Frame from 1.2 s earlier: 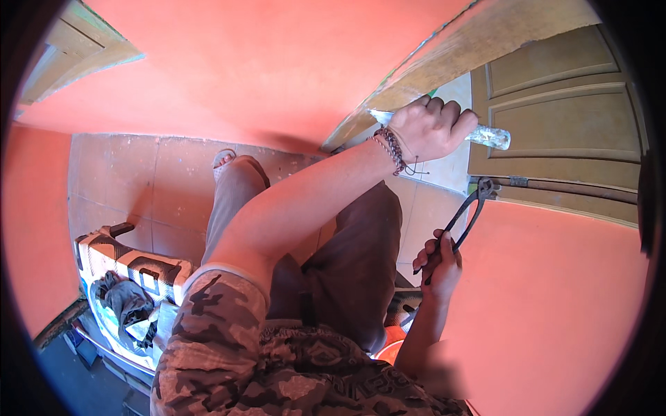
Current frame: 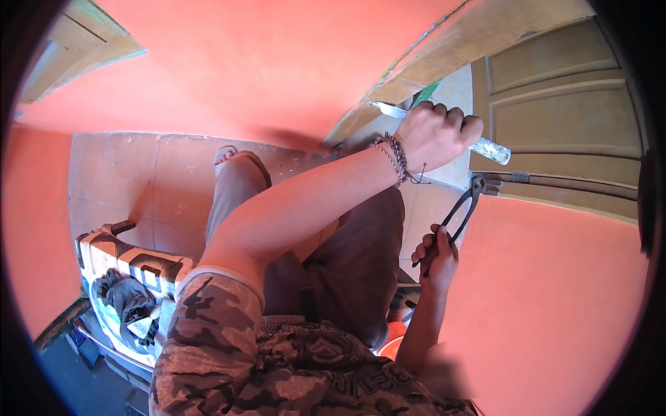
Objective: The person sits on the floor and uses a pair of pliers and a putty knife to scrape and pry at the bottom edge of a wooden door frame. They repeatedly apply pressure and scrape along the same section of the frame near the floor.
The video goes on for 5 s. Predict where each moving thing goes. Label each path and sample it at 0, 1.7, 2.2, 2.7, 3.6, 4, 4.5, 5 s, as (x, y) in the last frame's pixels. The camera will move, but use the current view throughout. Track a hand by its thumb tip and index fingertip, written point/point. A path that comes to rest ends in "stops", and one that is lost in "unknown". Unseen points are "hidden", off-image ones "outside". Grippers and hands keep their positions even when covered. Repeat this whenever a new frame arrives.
narrow paint-stained putty knife: (441, 131) (443, 122) (444, 119) (445, 119) (439, 134) (444, 127) (444, 221) (277, 203)
long dark pincer pliers: (455, 220) (523, 202) (511, 195) (512, 196) (506, 209) (490, 208) (490, 210) (395, 198)
left hand: (458, 133)/(460, 129) (453, 120)/(454, 115) (454, 118)/(455, 113) (454, 118)/(457, 114) (448, 135)/(453, 128) (456, 137)/(457, 123) (437, 205)/(432, 197) (292, 193)/(303, 160)
right hand: (445, 228)/(432, 227) (515, 220)/(492, 223) (501, 220)/(481, 226) (502, 221)/(481, 228) (496, 228)/(478, 230) (483, 222)/(466, 225) (482, 226)/(468, 226) (381, 214)/(369, 222)

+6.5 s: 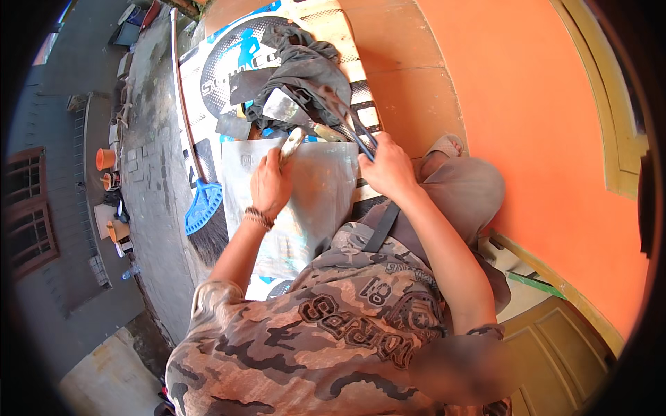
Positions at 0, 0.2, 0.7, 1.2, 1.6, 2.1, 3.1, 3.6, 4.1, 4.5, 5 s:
narrow paint-stained putty knife: (285, 153) (277, 194) hidden hidden hidden hidden hidden hidden hidden hidden hidden
long dark pincer pliers: (356, 130) (315, 166) (491, 227) (525, 314) (537, 314) (540, 311) (537, 304) (541, 302) (540, 304) stops
left hand: (288, 163)/(280, 154) (279, 198)/(274, 188) (336, 176)/(327, 153) (537, 301)/(531, 297) (546, 302)/(542, 304) (549, 299)/(544, 302) (549, 293)/(547, 294) (550, 292)/(546, 298) (551, 291)/(547, 293) (549, 293)/(544, 296) (548, 309)/(544, 299)
right hand: (365, 158)/(380, 147) (325, 181)/(335, 164) (475, 257)/(470, 242) (514, 333)/(514, 313) (524, 338)/(529, 314) (530, 333)/(534, 314) (525, 320)/(532, 315) (540, 310)/(543, 309) (534, 322)/(540, 315) (520, 321)/(527, 314) (516, 326)/(524, 312)

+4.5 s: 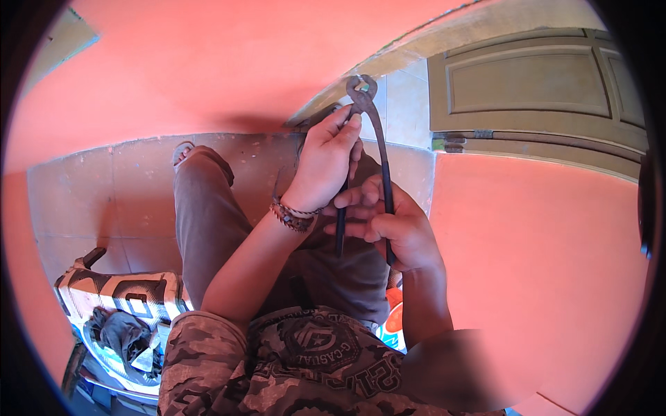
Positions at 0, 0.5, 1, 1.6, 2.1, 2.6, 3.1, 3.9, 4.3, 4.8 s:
narrow paint-stained putty knife: hidden hidden hidden hidden hidden hidden hidden hidden (189, 410) (206, 392)
long dark pincer pliers: (364, 162) (372, 159) (366, 155) (360, 160) (334, 160) (340, 158) (346, 158) (281, 210) (163, 326) (191, 414)
left hand: (361, 118)/(370, 117) (392, 132)/(374, 119) (391, 133)/(369, 121) (381, 149)/(360, 129) (346, 154)/(328, 131) (327, 125)/(328, 85) (322, 110)/(339, 87) (297, 226)/(294, 219) (166, 325)/(166, 319) (183, 409)/(190, 409)
right hand: (372, 226)/(370, 198) (383, 223)/(368, 193) (371, 218)/(363, 195) (373, 236)/(368, 212) (352, 240)/(352, 213) (343, 226)/(350, 205) (345, 216)/(353, 196) (306, 266)/(297, 237) (205, 356)/(199, 343) (199, 359)/(193, 363)

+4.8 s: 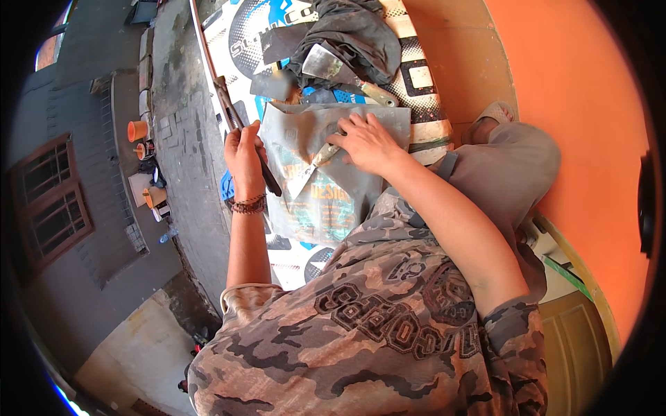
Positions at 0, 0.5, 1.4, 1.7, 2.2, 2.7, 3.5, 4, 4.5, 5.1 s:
narrow paint-stained putty knife: (313, 166) (499, 182) (564, 321) (559, 313) (588, 323) (592, 315) (594, 313) stops
long dark pincer pliers: (246, 137) (325, 109) (561, 259) (559, 256) (548, 244) (547, 244) stops
left hand: (254, 123)/(254, 134) (337, 112)/(337, 103) (563, 270)/(563, 266) (557, 270)/(557, 265) (546, 256)/(546, 252) (543, 260)/(542, 255) (539, 255)/(541, 248) stops
right hand: (349, 151)/(335, 138) (475, 180)/(484, 167) (535, 321)/(535, 314) (538, 290)/(538, 285) (576, 302)/(577, 300) (578, 298)/(580, 296) (581, 303)/(579, 306) (580, 296)/(576, 303) (584, 292)/(582, 295) (582, 290)/(579, 290)

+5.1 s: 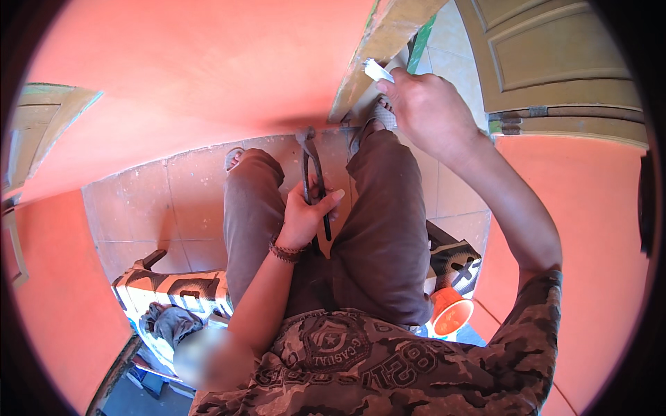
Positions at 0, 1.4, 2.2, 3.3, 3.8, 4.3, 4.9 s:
narrow paint-stained putty knife: (393, 82) (408, 63) (433, 74) (441, 65) (441, 45) (444, 63) (456, 78)
long dark pincer pliers: (314, 185) (289, 186) (288, 196) (305, 188) (296, 190) (293, 192) (288, 194)
left hand: (339, 195)/(330, 190) (315, 189)/(307, 187) (310, 196)/(302, 196) (328, 192)/(318, 193) (321, 193)/(311, 195) (315, 192)/(303, 194) (312, 195)/(302, 195)
right hand: (388, 87)/(396, 86) (410, 70)/(420, 67) (433, 82)/(425, 72) (406, 80)/(409, 81) (404, 50)/(408, 52) (384, 87)/(390, 86) (410, 66)/(415, 62)

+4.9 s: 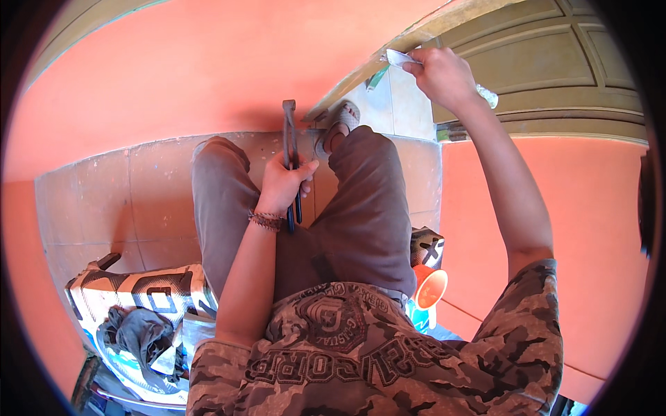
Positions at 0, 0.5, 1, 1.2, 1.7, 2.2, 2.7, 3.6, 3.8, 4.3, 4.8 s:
narrow paint-stained putty knife: (439, 77) (433, 76) (434, 83) (430, 94) (438, 83) (426, 86) (419, 102) (214, 360) (214, 360) hidden hidden
long dark pincer pliers: (291, 162) (299, 162) (305, 164) (310, 164) (315, 169) (307, 170) (314, 172) (208, 377) (187, 355) (375, 189) (405, 133)
left hand: (315, 162)/(304, 165) (323, 165)/(311, 165) (327, 167)/(316, 168) (332, 168)/(321, 168) (336, 171)/(326, 172) (328, 175)/(317, 174) (335, 177)/(325, 176) (213, 382)/(217, 363) (194, 352)/(190, 332) (382, 170)/(372, 180) (398, 103)/(396, 123)
right hand: (411, 65)/(412, 64) (404, 67)/(410, 71) (410, 80)/(407, 77) (401, 84)/(400, 82) (417, 73)/(413, 72) (401, 78)/(399, 77) (393, 87)/(393, 88) (186, 345)/(190, 343) (190, 301)/(189, 296) (374, 244)/(377, 238) (429, 190)/(427, 167)

